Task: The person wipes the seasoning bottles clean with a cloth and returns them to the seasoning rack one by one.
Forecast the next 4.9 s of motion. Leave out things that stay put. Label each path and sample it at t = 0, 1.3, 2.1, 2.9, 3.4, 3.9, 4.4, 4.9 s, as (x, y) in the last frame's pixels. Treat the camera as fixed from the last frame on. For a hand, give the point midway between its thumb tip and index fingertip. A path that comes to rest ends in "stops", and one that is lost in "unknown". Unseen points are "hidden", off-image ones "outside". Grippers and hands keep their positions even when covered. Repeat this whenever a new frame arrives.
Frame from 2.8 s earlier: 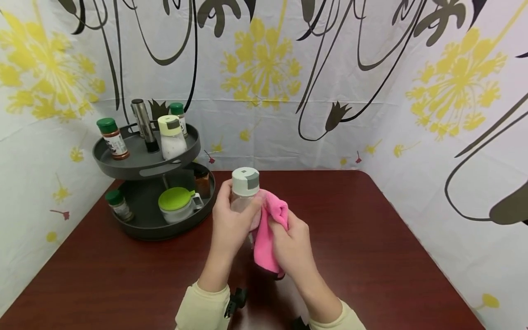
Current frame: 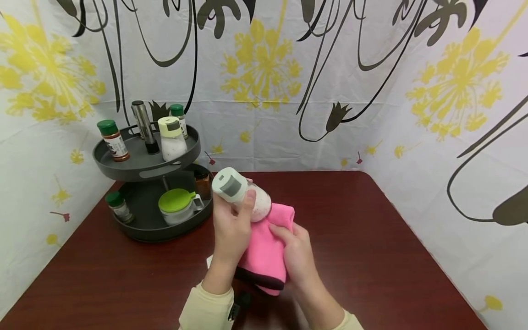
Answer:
glass shaker with pale green lid: (242, 193) (235, 194) (201, 186) (145, 202) (146, 209) (164, 209) (165, 206) (161, 206)
pink cloth with black trim: (266, 247) (279, 236) (293, 232) (294, 233) (293, 237) (291, 239) (299, 235) (289, 237)
left hand: (251, 183) (245, 185) (211, 180) (154, 196) (151, 204) (170, 205) (173, 197) (195, 199)
right hand: (276, 220) (295, 214) (315, 212) (314, 212) (313, 216) (313, 219) (319, 214) (299, 216)

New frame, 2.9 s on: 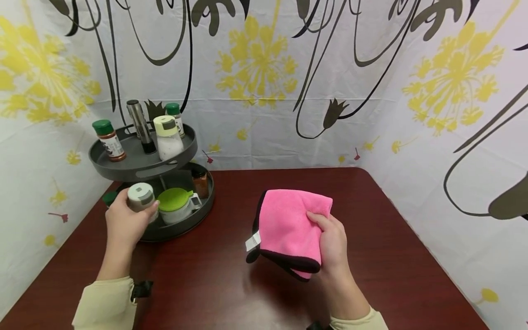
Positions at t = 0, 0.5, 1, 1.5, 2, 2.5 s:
glass shaker with pale green lid: (143, 202) (143, 208) (162, 208) (162, 205) (158, 205) (154, 205)
left hand: (151, 196) (149, 204) (168, 205) (170, 196) (192, 198) unknown
right hand: (311, 210) (309, 214) (309, 216) (315, 212) (296, 213) unknown

